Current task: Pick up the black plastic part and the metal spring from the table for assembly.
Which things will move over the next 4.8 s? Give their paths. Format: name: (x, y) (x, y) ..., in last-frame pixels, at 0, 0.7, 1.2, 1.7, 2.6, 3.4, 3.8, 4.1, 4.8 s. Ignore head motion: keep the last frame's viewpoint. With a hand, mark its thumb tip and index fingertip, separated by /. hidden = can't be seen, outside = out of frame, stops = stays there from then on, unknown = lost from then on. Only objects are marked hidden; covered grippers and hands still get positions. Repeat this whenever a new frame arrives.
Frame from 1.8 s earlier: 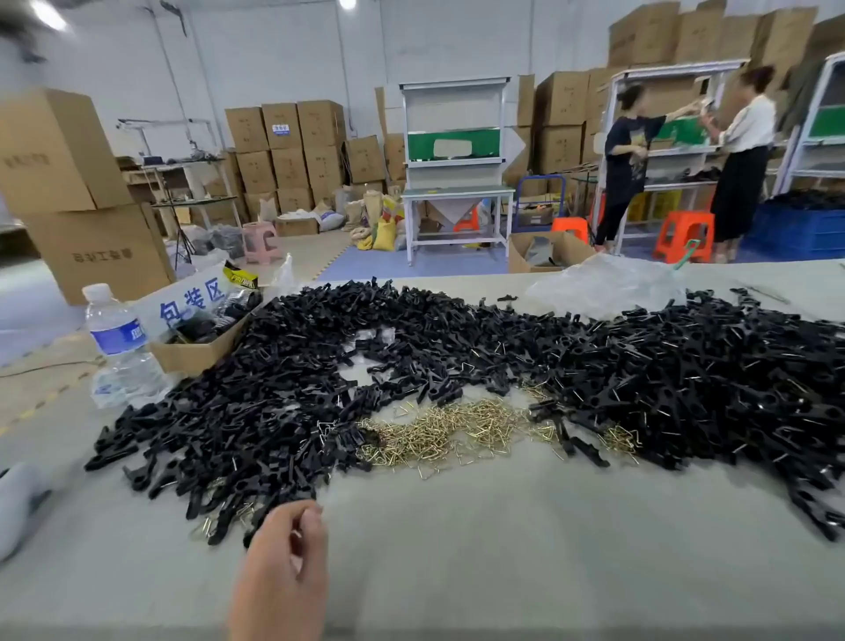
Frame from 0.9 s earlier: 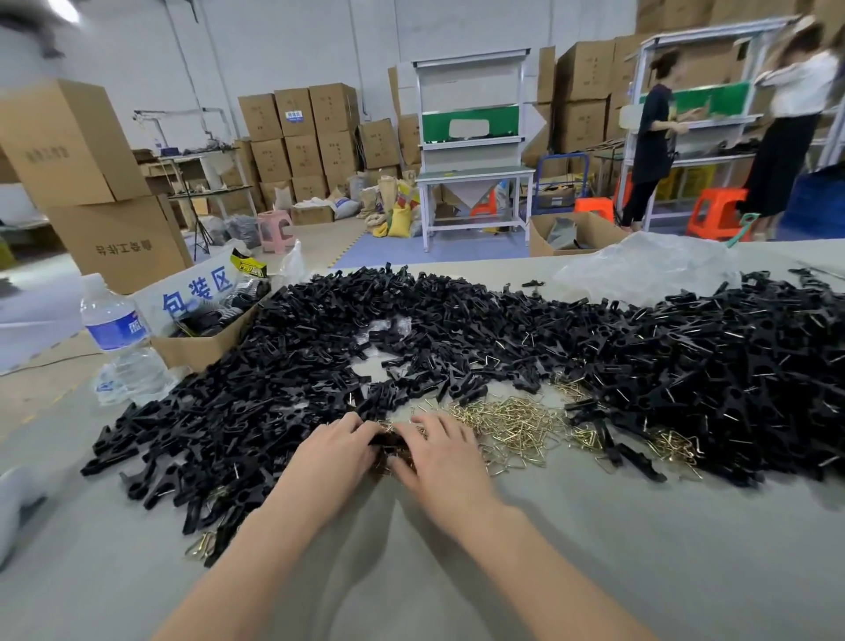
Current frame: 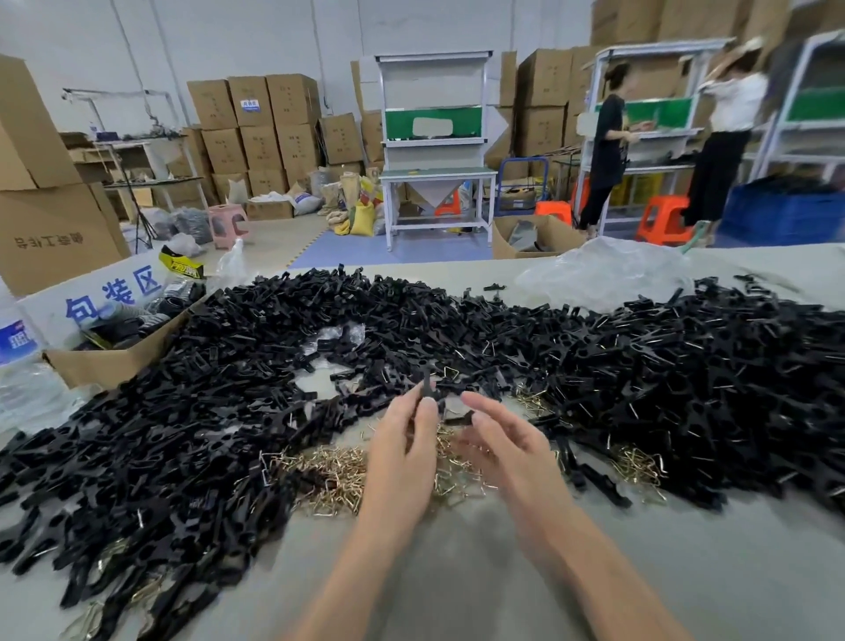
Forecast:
black plastic clip half: (426, 389) (448, 413) (451, 436) (451, 428) (455, 434) (486, 398) (484, 399) stops
black plastic clip half: (458, 419) (485, 414) (470, 429) (470, 430) (465, 447) (488, 409) (486, 410) stops
left hand: (430, 401)/(447, 385) (460, 425)/(463, 407) (449, 417)/(458, 399) (447, 413)/(457, 396) (448, 415)/(462, 423) (437, 461)/(431, 461) (424, 429)/(423, 435) (427, 436)/(426, 442) (413, 433)/(419, 423)
right hand: (472, 419)/(459, 399) (490, 410)/(479, 391) (471, 418)/(460, 398) (469, 425)/(453, 409) (460, 436)/(453, 410) (497, 415)/(500, 402) (496, 414)/(498, 402) stops

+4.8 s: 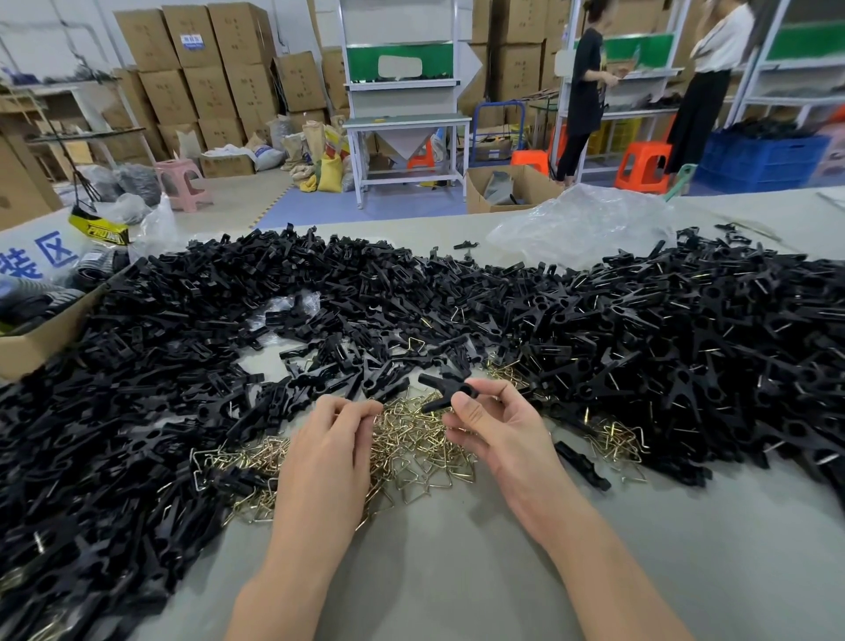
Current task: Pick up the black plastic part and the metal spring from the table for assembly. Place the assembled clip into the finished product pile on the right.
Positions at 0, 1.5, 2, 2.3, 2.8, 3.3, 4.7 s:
black plastic clip half: (442, 383) (412, 414) (378, 445) (372, 436) (381, 437) hidden hidden
black plastic clip half: (446, 397) (417, 425) (411, 463) (407, 450) (415, 448) hidden hidden
brass wire spring: (378, 416) (400, 430) hidden hidden hidden hidden hidden
left hand: (368, 422)/(376, 409) (417, 421)/(434, 424) (426, 415)/(443, 455) (411, 405)/(419, 467) (419, 412)/(434, 473) (448, 431)/(476, 430) (169, 380)/(206, 371)
right hand: (456, 402)/(458, 385) (429, 426)/(427, 409) (412, 443)/(400, 428) (408, 438)/(390, 426) (400, 455)/(390, 432) (599, 240)/(574, 256) (434, 409)/(412, 398)

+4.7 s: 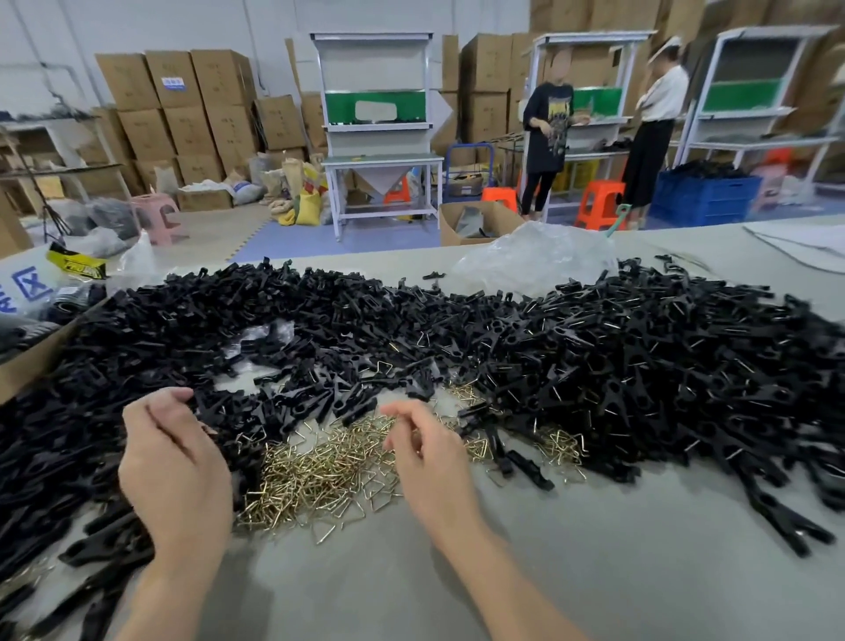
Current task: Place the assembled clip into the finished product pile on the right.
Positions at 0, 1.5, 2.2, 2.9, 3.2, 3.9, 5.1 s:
black plastic clip half: hidden (386, 404) (394, 417) (400, 412) (397, 412) (405, 406) (411, 401)
black plastic clip half: hidden (314, 390) (363, 402) (368, 397) (383, 396) (395, 394) (409, 389)
left hand: (150, 398)/(183, 390) (318, 400)/(316, 356) (366, 409)/(379, 382) (367, 408)/(380, 381) (373, 414)/(377, 406) (379, 419)/(394, 398) (370, 435)/(366, 438)
right hand: (395, 422)/(374, 412) (389, 416)/(378, 397) (384, 425)/(372, 410) (386, 423)/(378, 407) (387, 420)/(378, 406) (390, 414)/(379, 399) (396, 416)/(399, 395)

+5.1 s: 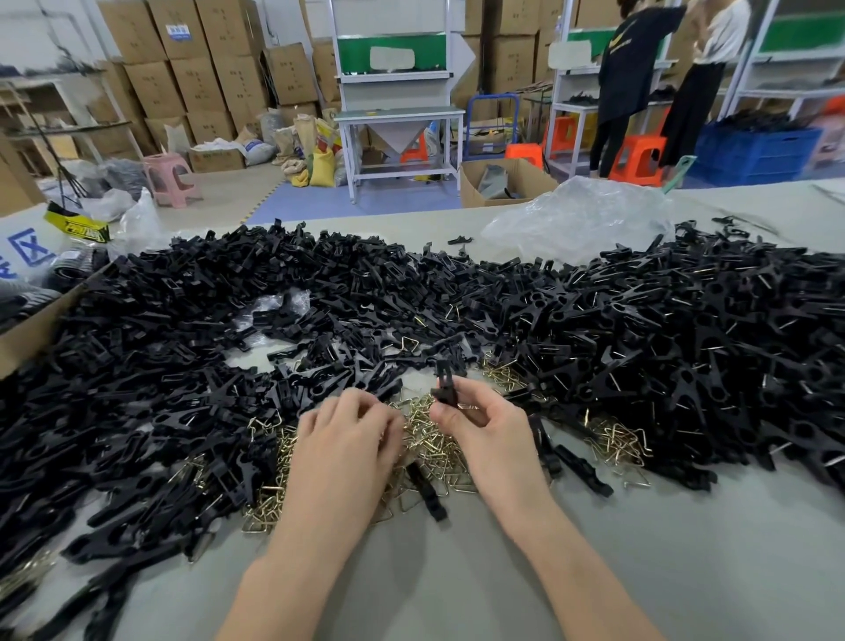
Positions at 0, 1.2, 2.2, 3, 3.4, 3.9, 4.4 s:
black plastic clip half: (446, 389) (424, 408) (425, 414) (383, 433) (388, 436) (394, 438) hidden
black plastic clip half: (444, 375) (420, 396) (417, 403) hidden hidden hidden hidden
left hand: (398, 425)/(393, 428) (389, 392)/(399, 406) (399, 410)/(414, 423) (419, 443)/(446, 424) (438, 428)/(436, 446) (435, 424)/(439, 446) (383, 398)/(392, 390)
right hand: (427, 405)/(432, 382) (413, 426)/(420, 402) (428, 429)/(413, 393) (410, 443)/(372, 416) (401, 449)/(384, 383) (405, 473)/(381, 413) (589, 232)/(565, 241)

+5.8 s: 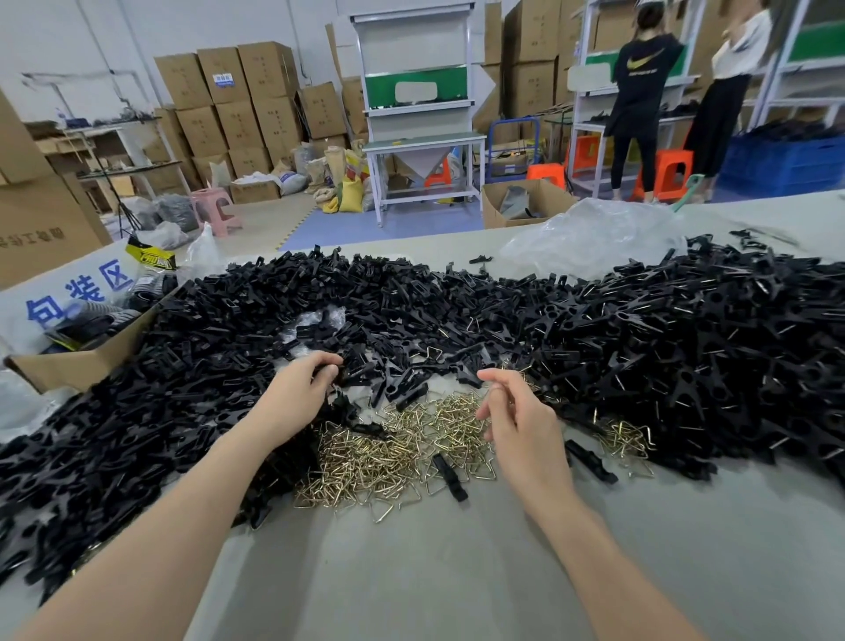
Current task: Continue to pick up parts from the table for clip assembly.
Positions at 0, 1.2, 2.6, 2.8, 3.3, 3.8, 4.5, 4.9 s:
black plastic clip half: (325, 370) (343, 364) (435, 391) (441, 392) (445, 390) (450, 388) (482, 378) (468, 384)
black plastic clip half: hidden hidden (457, 399) (457, 398) (458, 398) (462, 396) (481, 386) (468, 392)
left hand: (330, 364)/(340, 357) (371, 342)/(378, 365) (428, 404)/(439, 373) (434, 405)/(435, 394) (435, 407)/(446, 399) (439, 414)/(454, 396) (428, 429)/(428, 428) (397, 393)/(414, 392)
right hand: (494, 388)/(473, 378) (481, 386)/(465, 372) (446, 409)/(435, 392) (446, 410)/(435, 395) (445, 410)/(436, 397) (451, 404)/(438, 391) (467, 393)/(467, 381) (455, 404)/(456, 388)

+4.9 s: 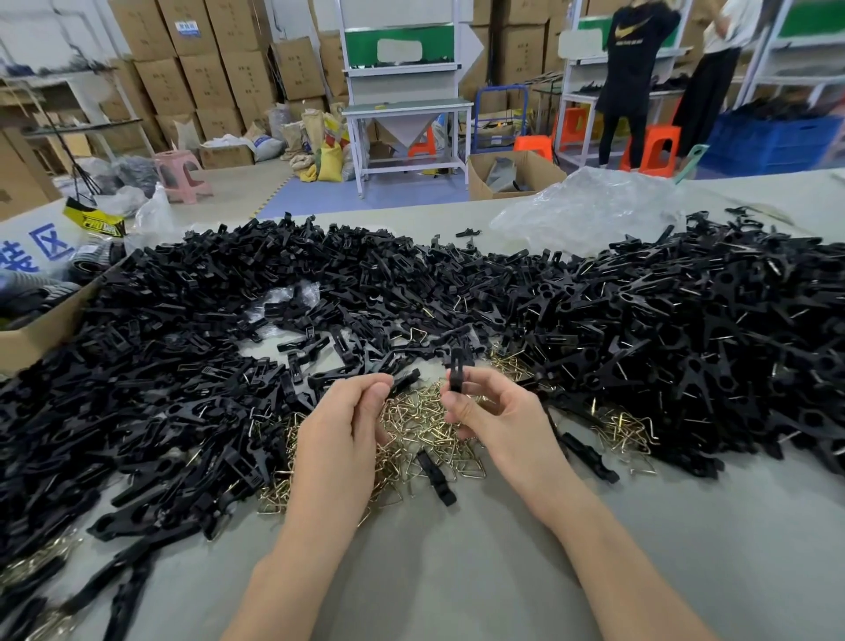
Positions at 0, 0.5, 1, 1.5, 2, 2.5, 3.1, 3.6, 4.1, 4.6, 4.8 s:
black plastic clip half: (457, 373) (441, 387) (432, 400) (429, 404) (425, 404) (421, 413) (398, 426) (397, 428) (403, 431) hidden hidden
black plastic clip half: (457, 382) (442, 399) (429, 413) (428, 418) (424, 418) hidden hidden hidden hidden hidden hidden
brass wire spring: (387, 399) (413, 396) (412, 404) (409, 402) (410, 407) hidden hidden hidden hidden hidden hidden
left hand: (376, 385)/(395, 383) (404, 398)/(416, 383) (408, 401)/(407, 376) (407, 406)/(408, 387) (417, 408)/(419, 387) (434, 416)/(455, 402) (424, 427)/(437, 447) (436, 421)/(444, 441) (442, 414)/(455, 432) (379, 401)/(399, 381) (268, 336)/(271, 318)
right hand: (442, 396)/(444, 377) (443, 407)/(433, 371) (440, 413)/(422, 381) (438, 418)/(418, 385) (437, 417)/(419, 384) (428, 431)/(408, 400) (411, 446)/(390, 411) (407, 455)/(389, 398) (405, 461)/(390, 420) (583, 194)/(545, 215) (381, 291)/(381, 270)

